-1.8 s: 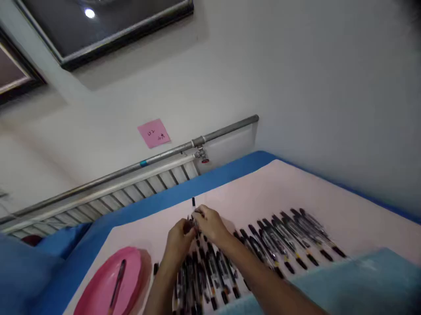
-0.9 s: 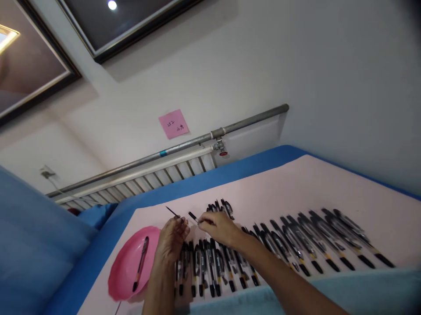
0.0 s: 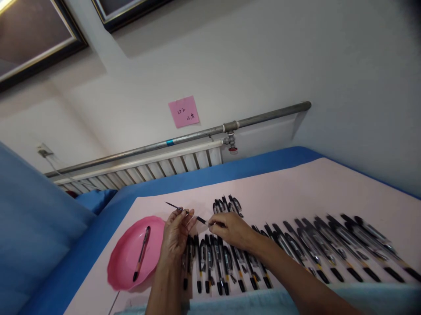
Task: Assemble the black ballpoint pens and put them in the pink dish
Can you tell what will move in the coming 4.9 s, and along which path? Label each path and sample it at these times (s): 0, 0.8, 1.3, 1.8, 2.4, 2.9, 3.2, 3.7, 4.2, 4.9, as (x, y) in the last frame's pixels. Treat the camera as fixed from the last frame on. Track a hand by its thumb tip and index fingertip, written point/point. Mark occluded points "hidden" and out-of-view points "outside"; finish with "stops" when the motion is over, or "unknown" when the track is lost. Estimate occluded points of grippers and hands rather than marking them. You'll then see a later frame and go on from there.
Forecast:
black ballpoint pen with clear barrel: (208, 224) (209, 223) (218, 202) (229, 194) (230, 193) (218, 207) (212, 214) (212, 216) (208, 219) (205, 220)
left hand: (187, 212)/(182, 209) (188, 212)/(183, 209) (203, 215)/(201, 211) (221, 215)/(223, 211) (218, 218)/(219, 216) (197, 210)/(193, 206) (195, 216)/(192, 212) (196, 217)/(193, 213) (193, 216)/(191, 211) (193, 213)/(192, 212)
right hand: (214, 227)/(208, 230) (216, 227)/(208, 229) (219, 206)/(214, 204) (231, 195)/(226, 196) (231, 196)/(226, 194) (222, 209)/(215, 208) (218, 216)/(211, 214) (219, 217)/(214, 216) (214, 220)/(209, 220) (208, 221)/(208, 224)

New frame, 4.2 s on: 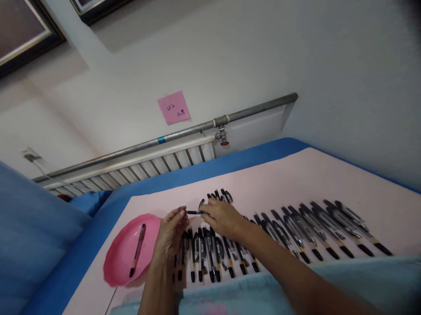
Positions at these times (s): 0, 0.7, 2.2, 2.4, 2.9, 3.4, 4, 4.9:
black ballpoint pen with clear barrel: (199, 213) (196, 214) (196, 214) (196, 214) (213, 199) (213, 197) (201, 208) (194, 208)
clear pen cap with black clip: (201, 204) (201, 204) (201, 204) (201, 204) (201, 204) (193, 208) (181, 199) (174, 200)
left hand: (184, 211)/(182, 207) (184, 208)/(183, 207) (179, 209)/(178, 209) (182, 209)/(181, 209) (196, 205)/(198, 201) (192, 209)/(192, 207) (182, 201)/(183, 197) (182, 198)/(181, 197)
right hand: (204, 213)/(200, 214) (199, 215)/(199, 217) (199, 216)/(199, 215) (199, 218)/(199, 215) (214, 200)/(213, 202) (215, 199)/(214, 202) (206, 209)/(204, 212) (201, 203)/(201, 203)

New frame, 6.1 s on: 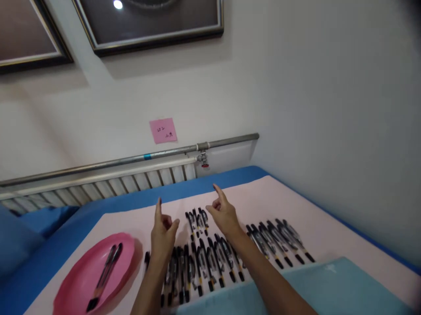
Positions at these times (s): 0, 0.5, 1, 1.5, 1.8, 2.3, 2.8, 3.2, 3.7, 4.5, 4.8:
black ballpoint pen with clear barrel: (189, 222) (189, 222) (189, 222) (189, 222) (189, 222) (189, 222) (188, 222) (184, 222) (179, 222) (179, 217) (187, 218)
left hand: (178, 217)/(158, 199) (173, 215)/(153, 198) (173, 216)/(160, 198) (172, 216)/(160, 198) (173, 217)/(160, 199) (173, 217)/(160, 199) (186, 224)/(190, 220) (191, 228)/(189, 227) (188, 224)/(184, 224) (179, 221)/(178, 218) (189, 227)/(187, 220)
right hand: (211, 205)/(214, 184) (216, 199)/(221, 176) (214, 200)/(217, 179) (210, 199)/(215, 180) (211, 200)/(215, 179) (212, 201)/(216, 179) (208, 204)/(205, 193) (209, 204)/(204, 196) (209, 204)/(204, 198) (202, 208)/(196, 204) (190, 216)/(189, 220)

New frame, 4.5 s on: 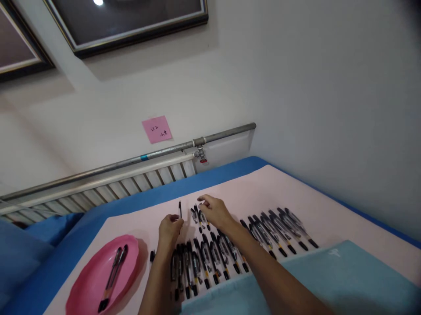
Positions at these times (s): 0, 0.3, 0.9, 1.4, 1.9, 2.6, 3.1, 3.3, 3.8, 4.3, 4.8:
black ballpoint pen with clear barrel: (180, 217) (187, 217) (184, 227) (184, 229) (183, 230) (182, 231) (183, 232) (183, 232) (183, 233) (184, 232) (178, 232)
thin black ink refill: (180, 210) (187, 210) (201, 196) (201, 195) (203, 193) (198, 195) (200, 194) (198, 195) (199, 195) (188, 206) hidden
left hand: (180, 221)/(179, 218) (190, 227)/(187, 220) (185, 224)/(187, 216) (185, 228)/(189, 221) (183, 230)/(188, 223) (183, 229)/(187, 223) (183, 229)/(188, 224) (183, 230)/(189, 224) (184, 230)/(188, 224) (185, 229)/(189, 225) (177, 228)/(183, 225)
right hand: (201, 206)/(195, 203) (189, 215)/(189, 220) (201, 192)/(202, 195) (201, 191)/(202, 196) (203, 191)/(202, 195) (199, 194)/(197, 198) (201, 192)/(199, 196) (200, 193)/(198, 197) (201, 193)/(199, 195) (188, 209)/(190, 212) (191, 204)/(187, 204)

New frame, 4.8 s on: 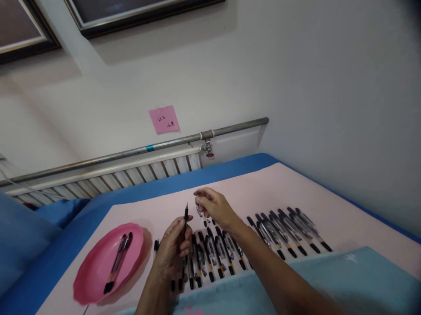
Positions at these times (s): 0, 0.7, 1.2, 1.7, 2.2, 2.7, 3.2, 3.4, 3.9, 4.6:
black ballpoint pen with clear barrel: (185, 224) (174, 222) (181, 221) (185, 222) (183, 221) (184, 222) (181, 222) (182, 222) (170, 224) (171, 223)
small metal pen tip: hidden hidden (191, 202) (186, 199) (183, 202) (191, 203) hidden hidden hidden (177, 216)
left hand: (185, 220)/(190, 218) (173, 216)/(180, 213) (179, 217)/(186, 215) (185, 216)/(188, 221) (182, 218)/(185, 223) (183, 217)/(190, 217) (180, 217)/(187, 216) (181, 218)/(188, 217) (178, 218)/(179, 221) (175, 215)/(182, 219)
right hand: (199, 197)/(195, 197) (198, 213)/(199, 214) (191, 201)/(189, 204) (188, 198)/(188, 200) (186, 204)/(187, 203) (193, 202)/(192, 198) (195, 206)/(194, 199) (193, 203)/(192, 197) (179, 220)/(169, 207) (181, 213)/(178, 213)

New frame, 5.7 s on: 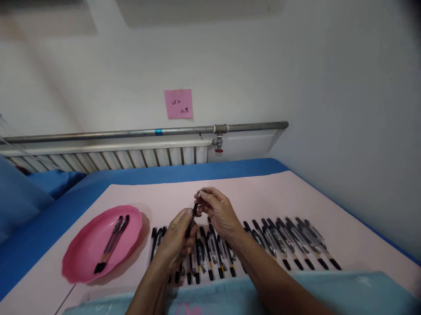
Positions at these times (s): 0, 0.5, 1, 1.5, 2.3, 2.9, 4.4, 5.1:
black ballpoint pen with clear barrel: (192, 219) (192, 219) (193, 216) (193, 218) (193, 219) (193, 220) (208, 197) (251, 204)
small metal pen tip: (199, 193) (197, 198) (197, 195) hidden hidden hidden (219, 180) (252, 186)
left hand: (192, 209)/(199, 216) (194, 209)/(199, 212) (193, 209)/(197, 214) (194, 210)/(197, 214) (194, 210)/(199, 214) (194, 211)/(198, 214) (197, 215)/(193, 202) (187, 219)/(190, 213)
right hand: (202, 193)/(201, 192) (199, 196)/(196, 198) (199, 194)/(193, 194) (196, 198)/(196, 200) (198, 197)/(193, 199) (197, 198)/(197, 203) (212, 185)/(209, 185) (244, 202)/(247, 199)

